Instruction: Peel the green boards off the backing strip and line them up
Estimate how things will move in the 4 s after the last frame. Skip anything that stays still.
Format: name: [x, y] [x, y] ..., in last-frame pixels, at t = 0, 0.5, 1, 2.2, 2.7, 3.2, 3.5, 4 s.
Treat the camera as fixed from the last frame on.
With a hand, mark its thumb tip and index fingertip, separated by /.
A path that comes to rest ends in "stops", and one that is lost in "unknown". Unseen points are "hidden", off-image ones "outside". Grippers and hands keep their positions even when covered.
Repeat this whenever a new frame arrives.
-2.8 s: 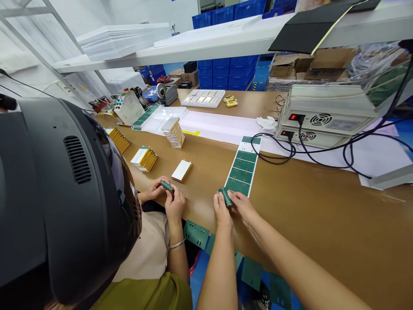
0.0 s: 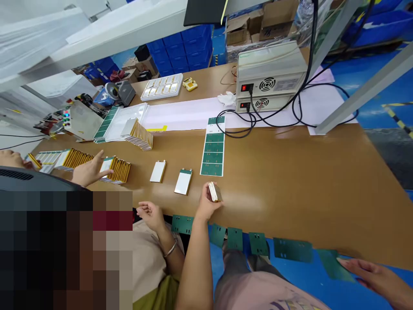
green insulating sheet: hidden [302, 214] [234, 199] stops
white battery cell stack: [214, 192] [234, 202] [235, 207] hidden hidden hidden hidden [234, 204]
left hand: [231, 202]/[216, 185] [180, 207]/[187, 198] [174, 198]/[189, 188] unknown

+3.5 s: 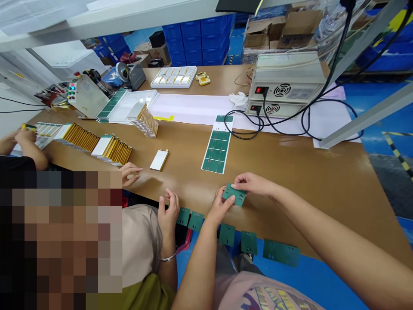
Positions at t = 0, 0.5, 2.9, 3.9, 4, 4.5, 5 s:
green insulating sheet: [234, 195] [235, 194] hidden [177, 152] stops
white battery cell stack: hidden [233, 200] hidden [173, 162] stops
left hand: [207, 197]/[204, 186] [174, 209]/[182, 203] unknown
right hand: [232, 186]/[238, 189] [230, 187]/[236, 192] [277, 208]/[277, 198] [311, 223]/[307, 223] [323, 243]/[321, 247] [303, 252]/[299, 250] [303, 257]/[302, 258]

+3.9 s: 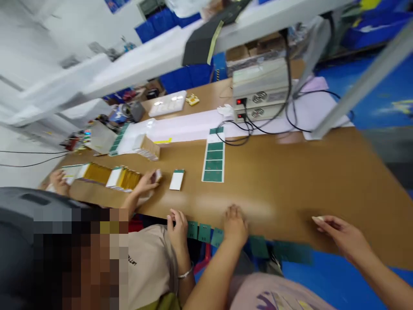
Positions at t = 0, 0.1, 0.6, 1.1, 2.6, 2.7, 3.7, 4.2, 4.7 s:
left hand: [246, 221]/[242, 205] [247, 222]/[241, 207] [260, 224]/[248, 207] [291, 244]/[284, 217] [315, 294]/[308, 278] [312, 293]/[305, 278] [245, 274]/[244, 263] [249, 286]/[249, 283] [258, 294]/[258, 286]
right hand: [315, 220]/[315, 220] [333, 240]/[335, 244] [317, 252]/[315, 251] [318, 257]/[320, 259] [362, 284]/[355, 282] [363, 286]/[356, 282] [325, 264]/[320, 259] unknown

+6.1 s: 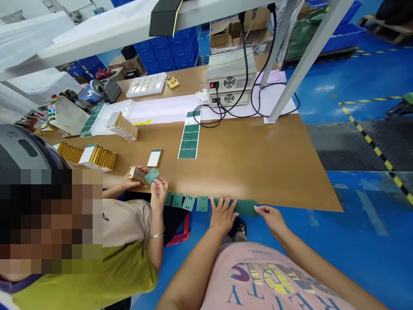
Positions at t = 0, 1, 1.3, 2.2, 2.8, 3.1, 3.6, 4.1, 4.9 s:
green insulating sheet: [252, 208] [214, 197] [198, 198] [189, 188] [198, 193] [199, 194] [200, 197] [203, 198] [203, 199]
left hand: [239, 213]/[237, 200] [207, 235]/[209, 233] [208, 234]/[209, 230] [214, 227]/[216, 223] [217, 227]/[219, 223] [218, 228]/[220, 223] [219, 229]/[221, 225] [219, 228]/[221, 224] [213, 219]/[213, 213]
right hand: [254, 206]/[256, 211] [218, 196]/[221, 196] [205, 198]/[206, 195] [192, 188]/[194, 186] [204, 192]/[203, 191] [203, 195]/[205, 192] [204, 198]/[207, 195] [208, 199]/[209, 196] [207, 202]/[210, 197]

